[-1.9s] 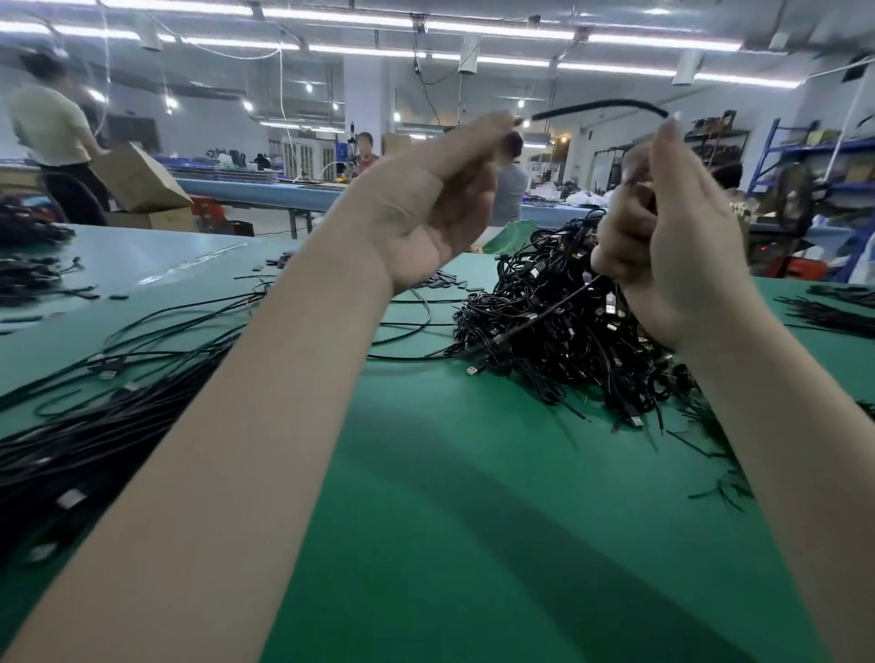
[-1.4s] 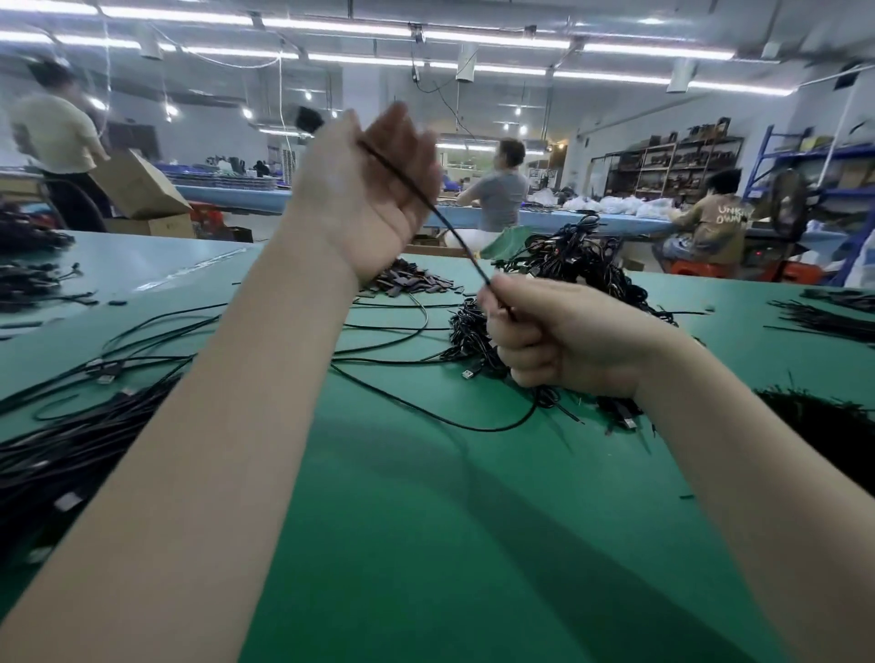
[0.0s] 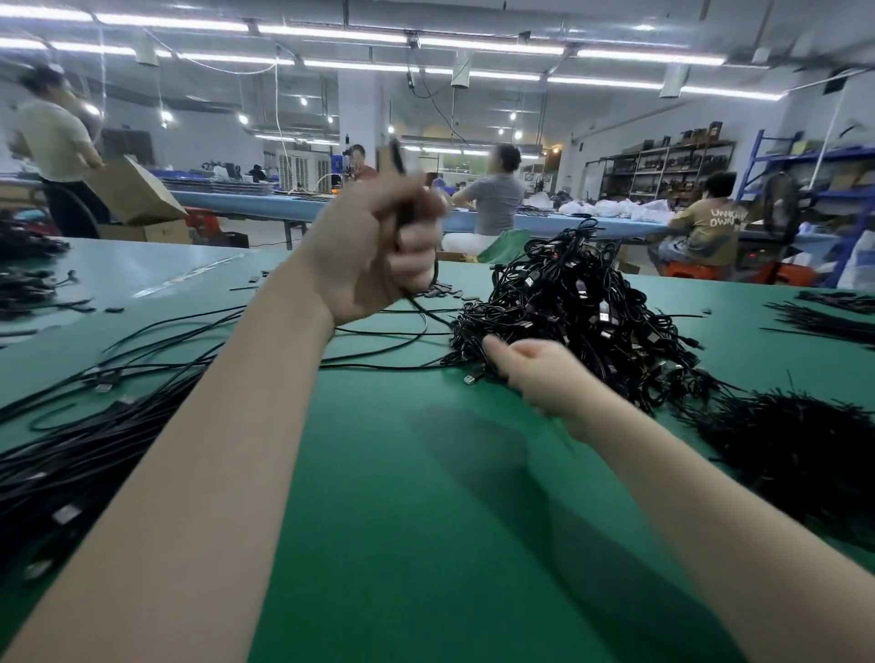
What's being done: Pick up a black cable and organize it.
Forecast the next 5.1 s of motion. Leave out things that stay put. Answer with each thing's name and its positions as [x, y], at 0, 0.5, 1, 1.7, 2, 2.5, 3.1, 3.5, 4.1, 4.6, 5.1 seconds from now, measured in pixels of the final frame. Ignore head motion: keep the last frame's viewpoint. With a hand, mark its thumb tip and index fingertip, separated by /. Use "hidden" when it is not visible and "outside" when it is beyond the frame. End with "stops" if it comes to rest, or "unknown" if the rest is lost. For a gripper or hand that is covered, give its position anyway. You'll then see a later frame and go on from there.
black USB cable: [406, 232] [463, 278] [472, 293] [480, 297] [488, 291] [506, 319] [509, 338] [507, 381] [451, 370] [461, 375] [453, 368]
black twist tie: hidden hidden hidden hidden hidden hidden hidden hidden hidden [665, 441] [505, 389]
left hand: [435, 183]/[450, 217] [464, 218]/[503, 248] [489, 244]/[501, 262] [498, 241]/[513, 267] [506, 255]/[520, 284] [521, 297]/[535, 322] [490, 323]/[487, 313] [499, 380]/[488, 386] [448, 375]/[433, 398] [460, 377]/[447, 401] [453, 369]/[443, 399]
right hand: [482, 337]/[491, 376] [464, 294]/[461, 323] [480, 303]/[473, 313] [490, 272]/[462, 305] [470, 304]/[475, 336] [478, 344]/[472, 347] [519, 370]/[528, 392] [532, 387]/[519, 393] [658, 432]/[689, 428] [668, 434]/[692, 454] [516, 377]/[499, 376]

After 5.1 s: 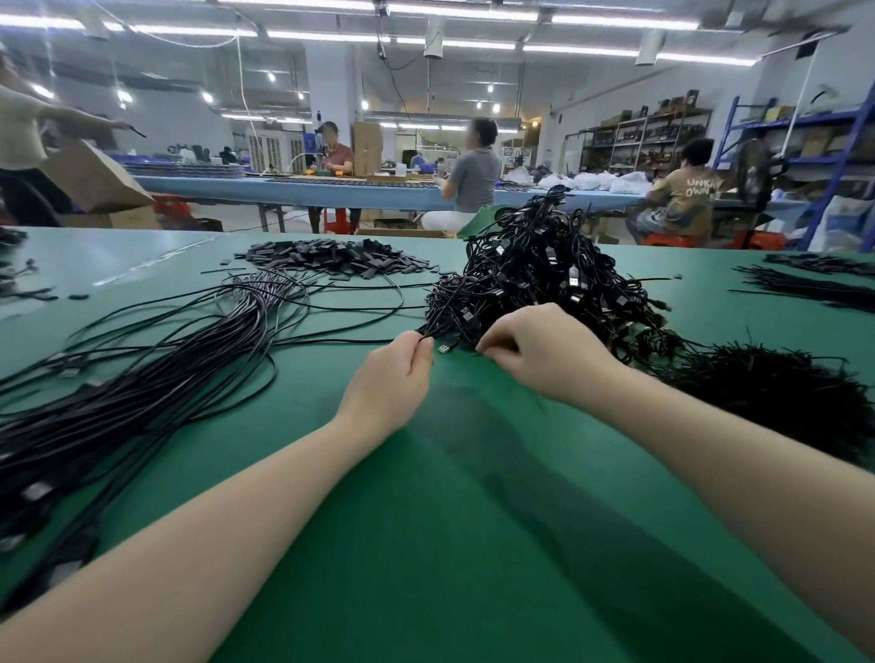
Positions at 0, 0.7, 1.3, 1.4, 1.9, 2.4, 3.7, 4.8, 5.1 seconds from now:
black USB cable: [427, 335] [444, 355] [448, 357] [456, 361] [515, 385] [493, 361] [476, 356] [461, 359] [465, 366]
black twist tie: [477, 353] [446, 350] [445, 352] [449, 354] [499, 365] hidden hidden hidden hidden
left hand: [426, 336]/[418, 366] [446, 359]/[429, 370] [438, 364]/[434, 356] [454, 364]/[434, 364] [497, 387]/[468, 394] [484, 374]/[461, 386] [468, 368]/[442, 389] [463, 366]/[446, 388] [477, 377]/[443, 387]
right hand: [487, 341]/[472, 341] [454, 335]/[441, 335] [444, 343]/[437, 340] [455, 346]/[444, 347] [505, 369]/[495, 354] [482, 345]/[499, 329] [739, 360]/[759, 344] [464, 341]/[459, 341] [459, 342]/[457, 341]

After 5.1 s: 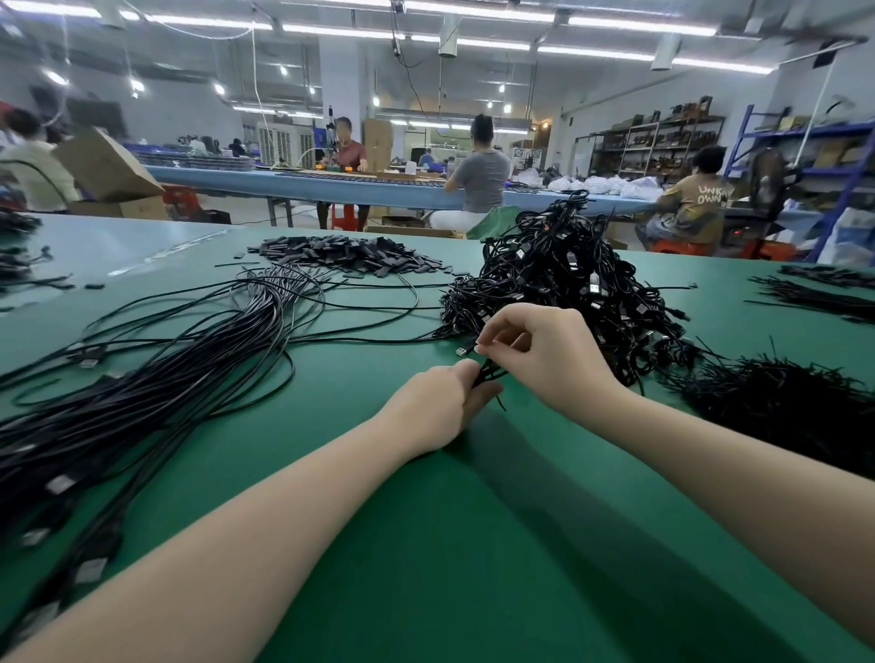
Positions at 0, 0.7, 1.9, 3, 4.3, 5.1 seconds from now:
black USB cable: [485, 372] [477, 339] [458, 342] [449, 350] [443, 361] [464, 361]
black twist tie: [489, 383] [484, 352] [465, 353] [457, 352] [452, 356] hidden
left hand: [497, 383]/[463, 392] [475, 344]/[473, 372] [460, 331]/[456, 361] [459, 362]/[460, 368] [437, 338]/[466, 343] [447, 332]/[471, 379]
right hand: [482, 348]/[481, 347] [479, 348]/[507, 341] [466, 349]/[468, 361] [462, 347]/[457, 349] [459, 359]/[451, 362] [479, 353]/[475, 364]

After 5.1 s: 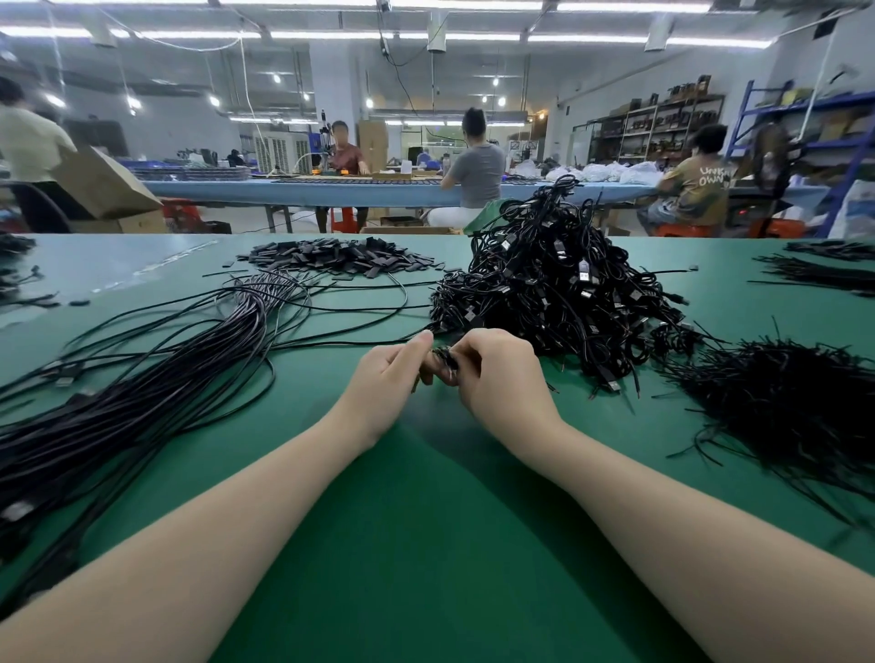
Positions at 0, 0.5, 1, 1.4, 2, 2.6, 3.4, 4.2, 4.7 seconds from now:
black USB cable: [444, 360] [448, 353] [442, 348] [444, 364] [445, 353] [433, 343] hidden hidden hidden
black USB cable: hidden hidden hidden hidden hidden hidden hidden [127, 357] [101, 338]
left hand: [424, 331]/[451, 379] [433, 368]/[470, 350] [437, 353]/[463, 328] [427, 357]/[447, 326] [437, 336]/[422, 383] [379, 313]/[374, 268] [395, 353]/[394, 325] [91, 392]/[75, 382] [54, 330]/[36, 352]
right hand: [460, 351]/[458, 362] [461, 358]/[467, 380] [452, 350]/[444, 352] [459, 349]/[451, 351] [462, 343]/[460, 350] [451, 346]/[451, 352] [426, 397]/[436, 401] [427, 391]/[425, 384] [429, 393]/[425, 389]

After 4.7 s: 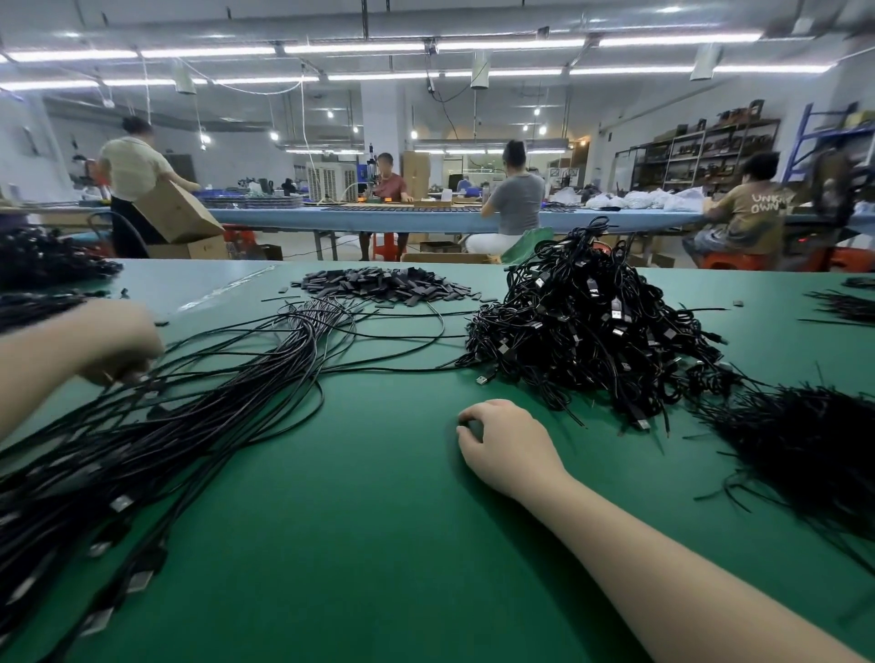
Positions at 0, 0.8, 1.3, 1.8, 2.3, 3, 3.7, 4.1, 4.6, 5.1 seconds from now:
black USB cable: [185, 358] [544, 286] [537, 218] [509, 297] [430, 307] [463, 319] [486, 308] [487, 307] [508, 307] [560, 404]
left hand: [150, 351]/[135, 369] [530, 304]/[524, 321] [370, 219]/[376, 229] [470, 277]/[480, 344] [472, 275]/[481, 330] [491, 279]/[512, 321] [497, 251]/[505, 273] [486, 251]/[498, 276] [508, 272]/[521, 317] [545, 410]/[529, 409]
right hand: [462, 421]/[458, 417] [573, 251]/[568, 286] [606, 235]/[601, 263] [544, 272]/[561, 310] [503, 301]/[513, 343] [514, 267]/[511, 309] [494, 308]/[492, 322] [492, 288]/[473, 319] [507, 318]/[514, 344] [561, 407]/[593, 427]

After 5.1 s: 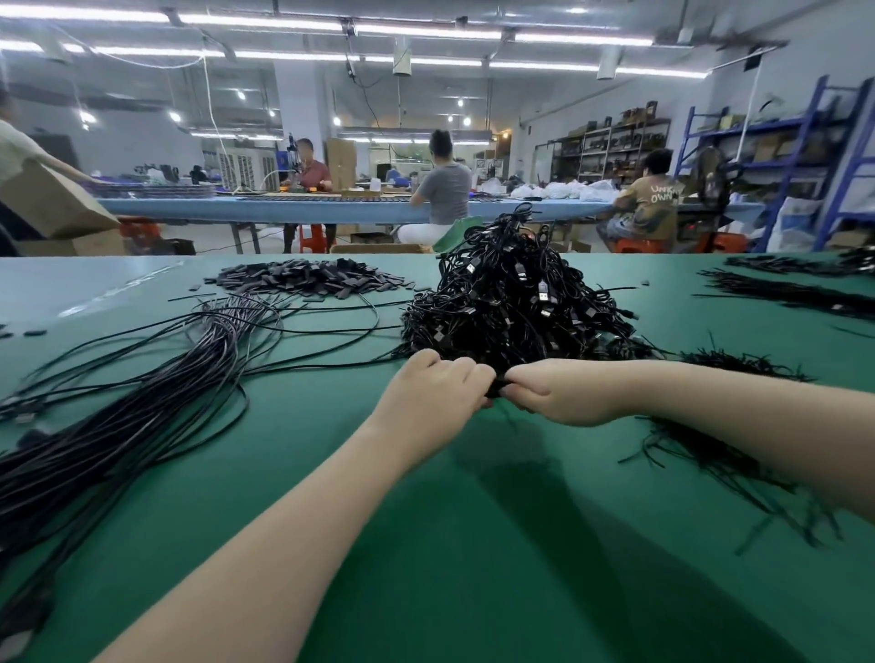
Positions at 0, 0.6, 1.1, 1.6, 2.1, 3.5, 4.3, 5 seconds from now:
black USB cable: [496, 385] [448, 367] [446, 363] [463, 351] [468, 362] [438, 350] [437, 371] [428, 377]
black twist tie: hidden hidden [691, 360] [472, 342] [463, 357] [437, 363] [447, 367] [437, 364]
left hand: [482, 393]/[467, 394] [439, 375]/[428, 403] [437, 372]/[426, 401] [466, 358]/[451, 382] [478, 370]/[456, 391] [430, 352]/[434, 359] [437, 341]/[443, 382] [423, 364]/[445, 342]
right hand: [497, 389]/[528, 405] [698, 352]/[748, 362] [689, 354]/[710, 349] [473, 334]/[471, 331] [455, 340]/[455, 343] [433, 358]/[428, 371] [454, 365]/[450, 375] [447, 362]/[438, 372]

